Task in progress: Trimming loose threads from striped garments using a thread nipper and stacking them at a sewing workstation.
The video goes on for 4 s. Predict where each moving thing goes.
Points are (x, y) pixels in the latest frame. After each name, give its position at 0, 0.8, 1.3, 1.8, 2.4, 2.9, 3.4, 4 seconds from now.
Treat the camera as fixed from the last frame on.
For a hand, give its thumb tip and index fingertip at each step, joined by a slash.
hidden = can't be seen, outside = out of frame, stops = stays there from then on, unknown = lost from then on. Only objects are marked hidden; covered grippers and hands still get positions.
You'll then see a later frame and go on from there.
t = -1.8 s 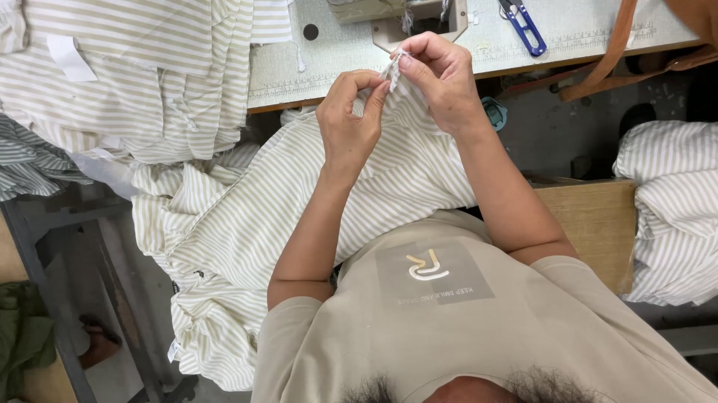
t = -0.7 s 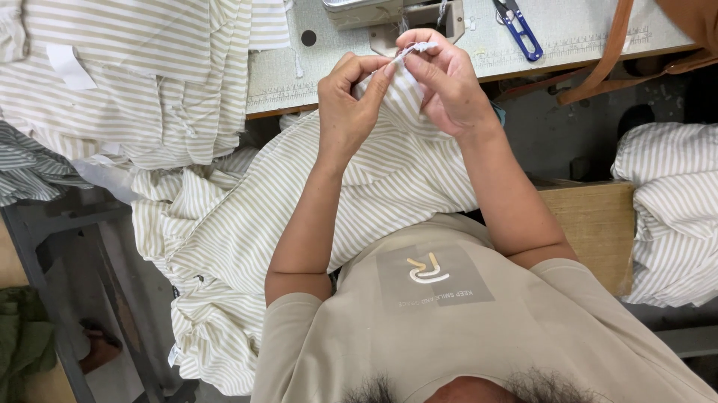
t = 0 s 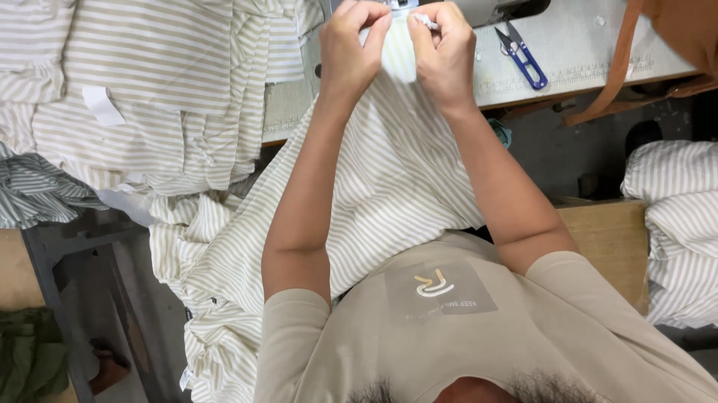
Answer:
beige and white striped garment: (365, 185) (363, 183) (365, 184) (365, 185) (364, 173) (298, 120) (343, 130) (339, 125)
left hand: (385, 18)/(388, 22) outside/(378, 1) (383, 36)/(404, 20) (364, 10)/(390, 2) (309, 185)/(301, 180) unknown
right hand: (415, 18)/(414, 28) (416, 45)/(421, 49) (406, 90)/(420, 107) (404, 70)/(418, 87) (424, 125)/(459, 138) (417, 182)/(428, 158) (382, 199)/(373, 192) (413, 116)/(412, 121)

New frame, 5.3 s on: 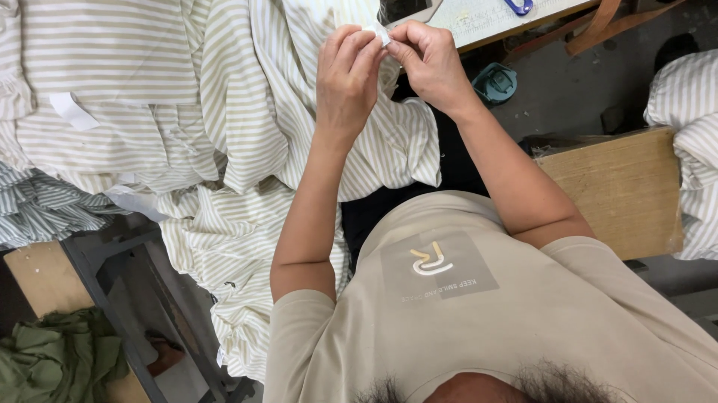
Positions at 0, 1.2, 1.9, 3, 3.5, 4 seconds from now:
blue thread nipper: (517, 4) hidden (410, 87) (405, 75) (401, 69) (397, 69)
left hand: (381, 48)/(379, 38) (375, 29)/(373, 46) stops
right hand: (385, 43)/(384, 51) (524, 27)/outside (410, 64)/(386, 77) (409, 51)/(383, 62) (406, 45)/(391, 70) (399, 46)/(393, 75)

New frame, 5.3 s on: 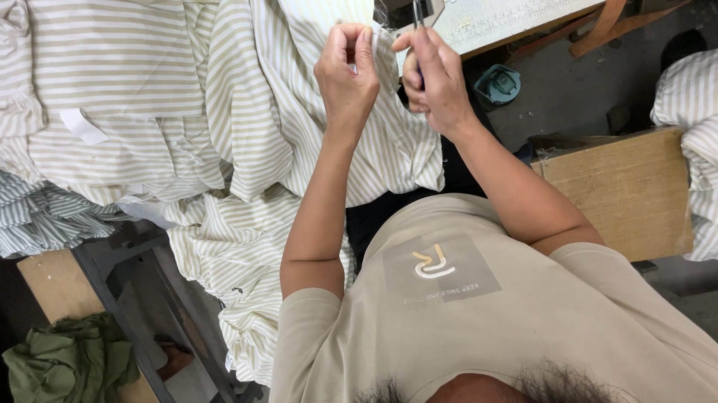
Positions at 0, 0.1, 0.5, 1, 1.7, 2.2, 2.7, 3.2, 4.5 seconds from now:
beige and white striped garment: (309, 112) (310, 112) (309, 117) (308, 119) (307, 118) (307, 117) (307, 117) (307, 117) (323, 94)
blue thread nipper: (420, 39) (409, 75) (393, 83) (390, 82) (392, 83) (392, 82) (395, 82) (405, 46) outside
small white fabric label: (371, 39) (373, 43) (370, 52) (367, 54) (370, 50) (371, 50) (372, 52) (368, 50) (452, 26)
left hand: (364, 32)/(369, 44) (363, 34)/(367, 45) (356, 42)/(363, 50) (353, 43)/(361, 52) (356, 44)/(363, 53) (359, 47)/(365, 54) (356, 47)/(364, 55) (352, 48)/(360, 55) (445, 7)/(448, 14)
right hand: (415, 37)/(394, 57) (411, 50)/(383, 79) (393, 56)/(373, 90) (389, 54)/(373, 88) (384, 54)/(380, 89) (385, 52)/(383, 91) (387, 49)/(388, 91) (375, 46)/(381, 49) outside/(511, 3)

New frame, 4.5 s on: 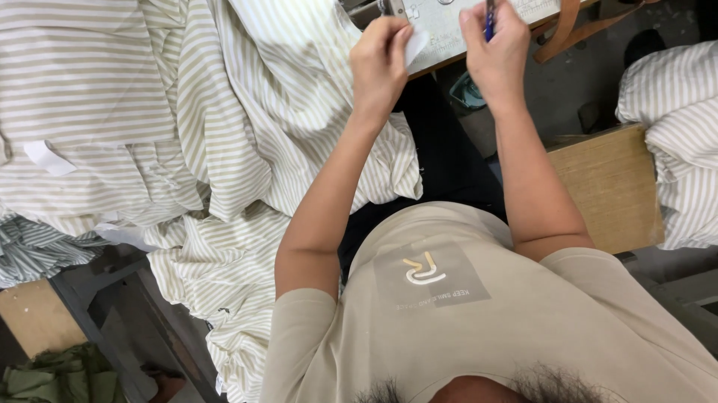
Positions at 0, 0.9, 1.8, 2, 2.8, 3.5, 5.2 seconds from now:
beige and white striped garment: (292, 112) (292, 112) (280, 160) (284, 144) (271, 125) (270, 99) (225, 164)
blue thread nipper: (490, 17) (470, 31) stops
small white fabric label: (415, 45) (413, 17) hidden hidden (425, 18) stops
left hand: (406, 28)/(410, 35) (406, 91)/(411, 85) (144, 128)/(155, 134) (167, 72)/(141, 58) (306, 90)/(313, 89) (340, 78)/(341, 76) (51, 174)/(86, 178)
right hand: (460, 15)/(468, 21) (415, 8)/(415, 5) (368, 208)/(364, 214) (368, 185)/(381, 192) (334, 69)/(355, 61) (362, 118)/(376, 127) (365, 121)/(358, 112)

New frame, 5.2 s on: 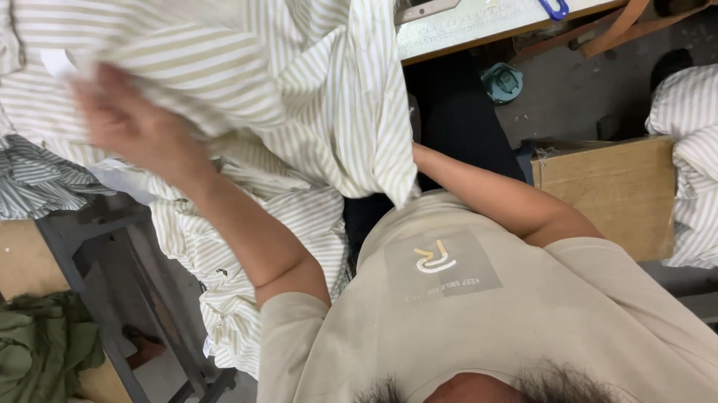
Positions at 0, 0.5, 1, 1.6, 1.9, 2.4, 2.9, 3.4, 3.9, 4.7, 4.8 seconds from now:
beige and white striped garment: (292, 95) (307, 110) (296, 106) (298, 110) (296, 110) (302, 92) (298, 83) (302, 92) (311, 88) (306, 91) (302, 90)
right hand: (420, 86)/(412, 77) (461, 73)/(446, 61) (397, 205)/(370, 198) (400, 106)/(399, 98) (407, 130)/(401, 130) (425, 119)/(416, 121) (400, 52)/(402, 44) (396, 56)/(419, 71) (404, 71)/(428, 84) (424, 73)/(431, 83) (410, 48)/(437, 78)

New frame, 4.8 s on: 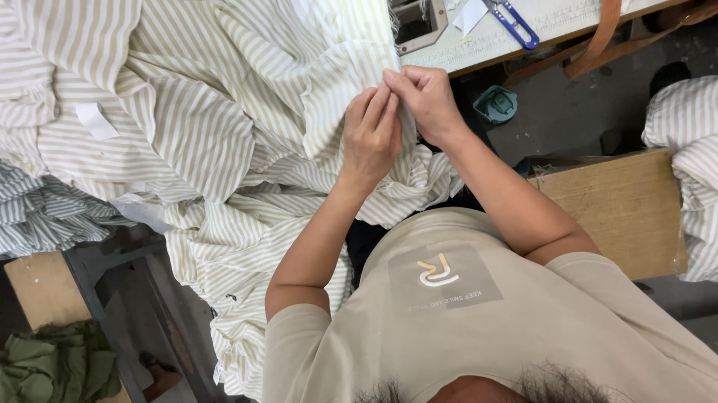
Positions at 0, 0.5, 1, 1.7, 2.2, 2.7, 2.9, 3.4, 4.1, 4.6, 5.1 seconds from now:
beige and white striped garment: (292, 118) (286, 105) (283, 92) (286, 83) (290, 79) (304, 93) (309, 109) (318, 103) (313, 100) (301, 92) (296, 86)
left hand: (391, 105)/(392, 87) (344, 14)/outside outside outside outside (295, 61)/(263, 43) (247, 88)/(252, 90) (252, 43)/(251, 42) (277, 4)/(278, 20) outside/(350, 12) (350, 1)/(351, 4)
right hand: (388, 75)/(414, 100) (389, 82)/(409, 107) (376, 17)/(395, 42) (379, 16)/(390, 44) (374, 3)/(386, 34) (381, 90)/(397, 102) (411, 153)/(428, 155) (423, 122)/(423, 130) (387, 3)/(396, 28) (378, 10)/(379, 23) (378, 8)/(381, 23)

